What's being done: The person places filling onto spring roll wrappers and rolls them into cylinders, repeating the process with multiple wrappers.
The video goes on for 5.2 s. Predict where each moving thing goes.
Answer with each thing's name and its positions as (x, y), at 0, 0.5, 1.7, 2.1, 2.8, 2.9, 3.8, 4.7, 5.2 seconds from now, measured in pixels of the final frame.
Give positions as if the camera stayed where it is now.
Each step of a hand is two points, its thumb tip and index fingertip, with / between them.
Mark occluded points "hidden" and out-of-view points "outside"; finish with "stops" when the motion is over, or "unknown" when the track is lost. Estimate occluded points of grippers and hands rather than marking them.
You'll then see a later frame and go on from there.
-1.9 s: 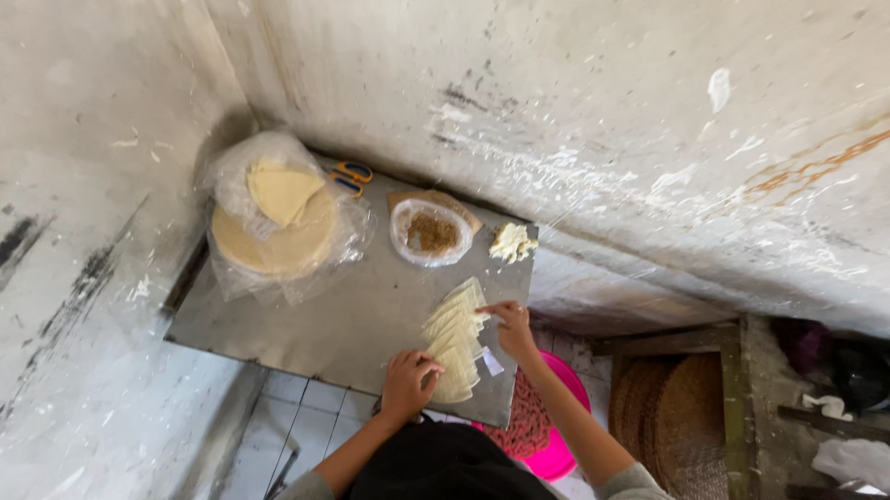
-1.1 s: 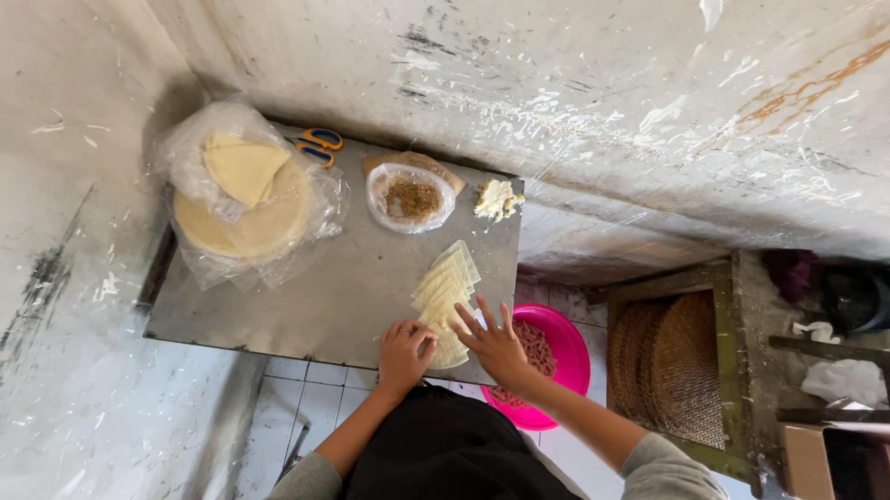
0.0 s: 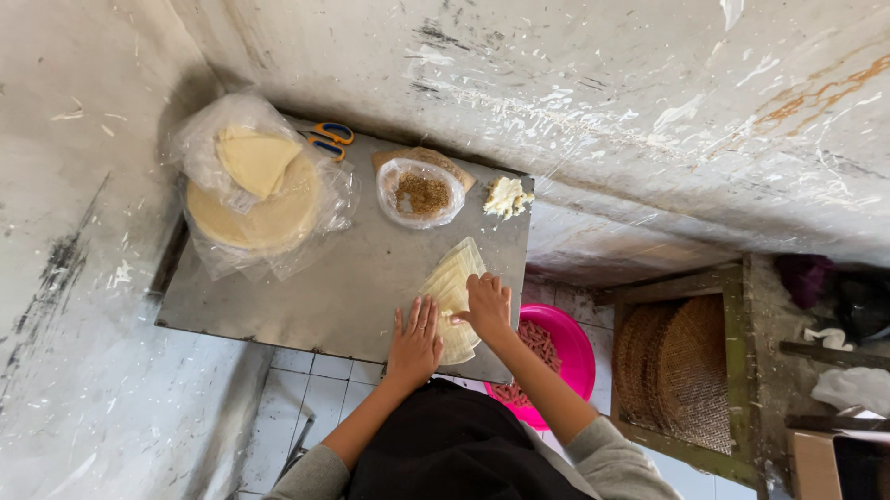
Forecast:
right hand: (454, 320)/(471, 288) (444, 317)/(460, 291) (459, 291)/(470, 253) (439, 298)/(460, 278) (453, 266)/(479, 244) (454, 268)/(477, 239) (442, 303)/(466, 286) (450, 301)/(467, 278) (448, 279)/(468, 260)

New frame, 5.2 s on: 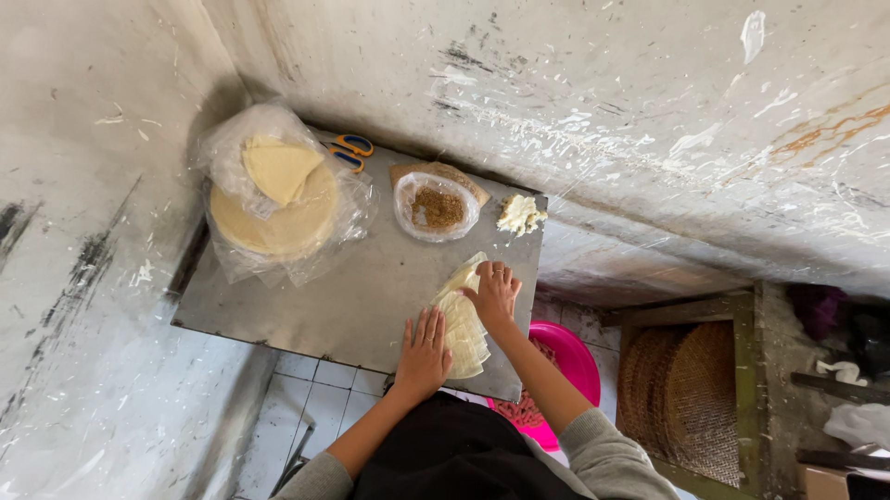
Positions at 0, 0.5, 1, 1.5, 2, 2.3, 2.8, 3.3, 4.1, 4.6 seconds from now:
right hand: (459, 291)/(480, 272) (471, 279)/(495, 245) (453, 295)/(480, 273) (467, 269)/(502, 253) (483, 266)/(506, 235) (472, 277)/(498, 249) (482, 278)/(494, 230) (470, 268)/(492, 256) (481, 263)/(499, 255) (465, 270)/(477, 255)

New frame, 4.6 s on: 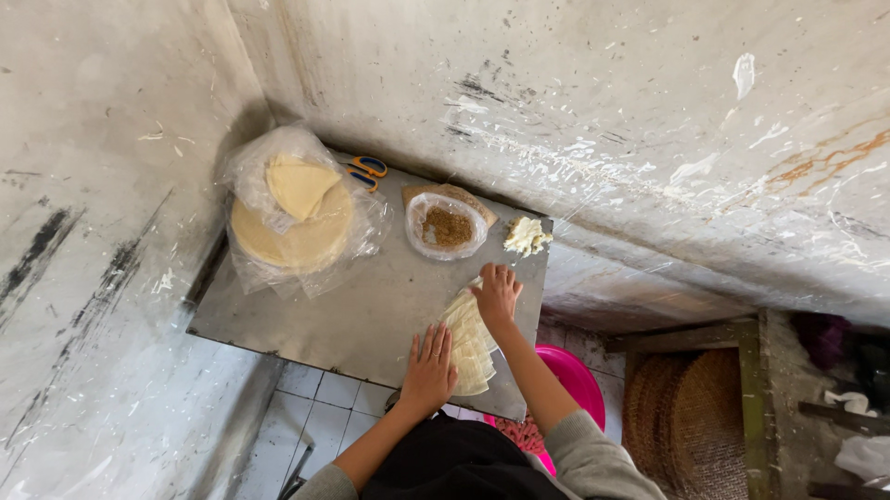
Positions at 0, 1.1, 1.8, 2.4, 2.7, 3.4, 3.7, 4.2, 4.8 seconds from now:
small white plastic scoop: (507, 354) (507, 354) (507, 354) (507, 354) (507, 354) (507, 354) (509, 352) (468, 261) (444, 257)
triangular spring roll wrapper: (469, 378) (469, 378) (469, 378) (469, 378) (469, 378) (450, 370) (422, 306) stops
left hand: (454, 368)/(445, 330) (455, 369)/(446, 332) (454, 369)/(446, 331) (455, 366)/(447, 328) (451, 368)/(431, 343) (433, 365)/(424, 360) (403, 309)/(394, 308) (410, 291)/(404, 289) (413, 290)/(406, 277)
right hand: (471, 288)/(483, 274) (494, 279)/(512, 271) (473, 337)/(501, 311) (468, 351)/(510, 311) (491, 379)/(515, 340) (495, 363)/(517, 345) (513, 354)/(519, 348) (476, 261)/(481, 260) (444, 263)/(456, 262)

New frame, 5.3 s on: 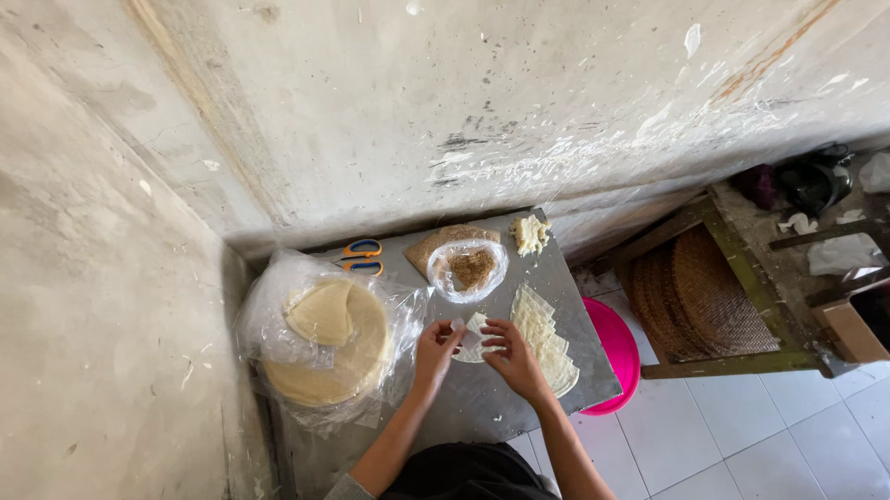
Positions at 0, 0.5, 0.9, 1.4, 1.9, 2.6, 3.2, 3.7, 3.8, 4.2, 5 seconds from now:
small white plastic scoop: (469, 337) (466, 335) (501, 302) (522, 323) (466, 282) (468, 278) (474, 320) (463, 347) (465, 348) (474, 346) (476, 381)
left hand: (462, 331)/(460, 329) (464, 343)/(459, 329) (435, 282)/(396, 281) (429, 246)/(414, 244) (447, 339)/(430, 327) (461, 360)/(450, 348) (444, 347)/(435, 336) (444, 354)/(435, 341) (444, 355)/(435, 341) (443, 355)/(434, 339) (455, 369)/(448, 339)
right hand: (485, 351)/(488, 322) (482, 342)/(475, 328) (512, 315)/(514, 307) (530, 334)/(531, 327) (474, 289)/(476, 283) (471, 283)/(473, 280) (484, 327)/(485, 321) (484, 348)/(473, 346) (486, 349)/(477, 346) (494, 348)/(482, 343) (499, 362)/(496, 351)

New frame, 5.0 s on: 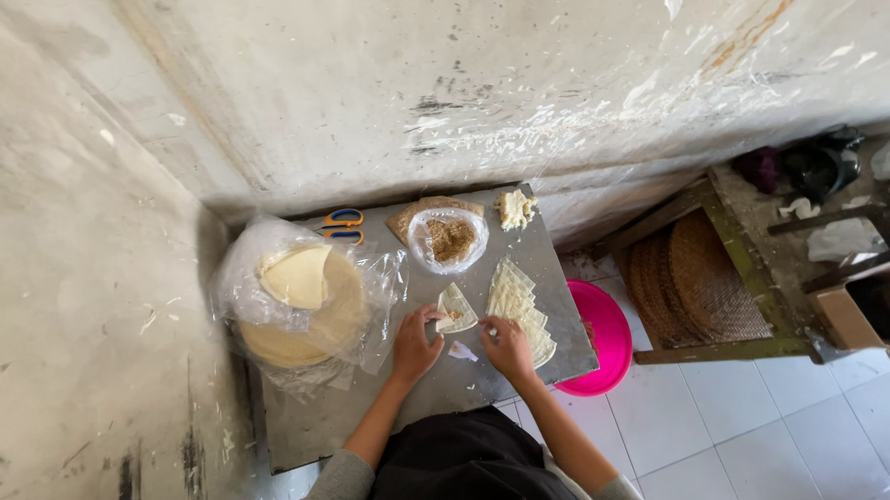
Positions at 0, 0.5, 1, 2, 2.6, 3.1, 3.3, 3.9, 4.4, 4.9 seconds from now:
triangular spring roll wrapper: (455, 311) (453, 310) (448, 306) (447, 306) (451, 296) (450, 297) (449, 298) (445, 296) (574, 304) hidden
left hand: (440, 336)/(433, 306) (436, 334)/(443, 317) (442, 327)/(443, 320) (444, 319)/(440, 309) (444, 306)/(441, 303) (445, 306)/(442, 301) (445, 302)/(441, 300) (434, 304)/(427, 296) (453, 331)/(450, 323) (504, 352)/(506, 341)
right hand: (485, 332)/(482, 320) (467, 316)/(476, 306) (452, 319)/(462, 305) (457, 319)/(457, 313) (457, 309)/(458, 305) (457, 305)/(458, 299) (459, 301)/(458, 298) (462, 315)/(456, 284) (582, 313)/(587, 304) (541, 354)/(556, 347)

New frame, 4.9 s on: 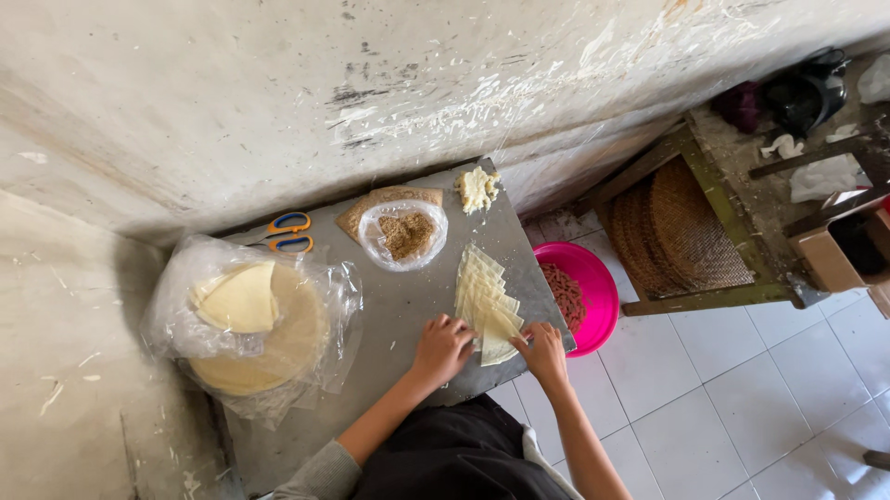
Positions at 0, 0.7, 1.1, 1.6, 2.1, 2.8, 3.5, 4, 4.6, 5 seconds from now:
small white plastic scoop: (428, 351) (428, 351) (429, 346) (406, 243) (403, 236) (420, 272) (411, 310) (437, 263) (447, 259) (447, 259)
triangular spring roll wrapper: (499, 343) (430, 297) (413, 303) (411, 303) (411, 303) (411, 303) (402, 307) (410, 305) stops
left hand: (471, 349)/(473, 338) (425, 305)/(423, 305) (399, 312)/(390, 306) (395, 315)/(388, 308) (396, 312)/(380, 296) (396, 314)/(381, 295) (394, 324)/(383, 301) (399, 323)/(385, 302) (402, 331)/(402, 312) (403, 328)/(402, 319)
right hand: (513, 342)/(528, 333) (438, 308)/(447, 281) (436, 356)/(440, 347) (420, 249)/(420, 244) (408, 243)/(412, 239) (429, 283)/(431, 278) (435, 306)/(427, 303) (445, 272)/(452, 262) (437, 303)/(442, 292) (420, 311)/(425, 300)

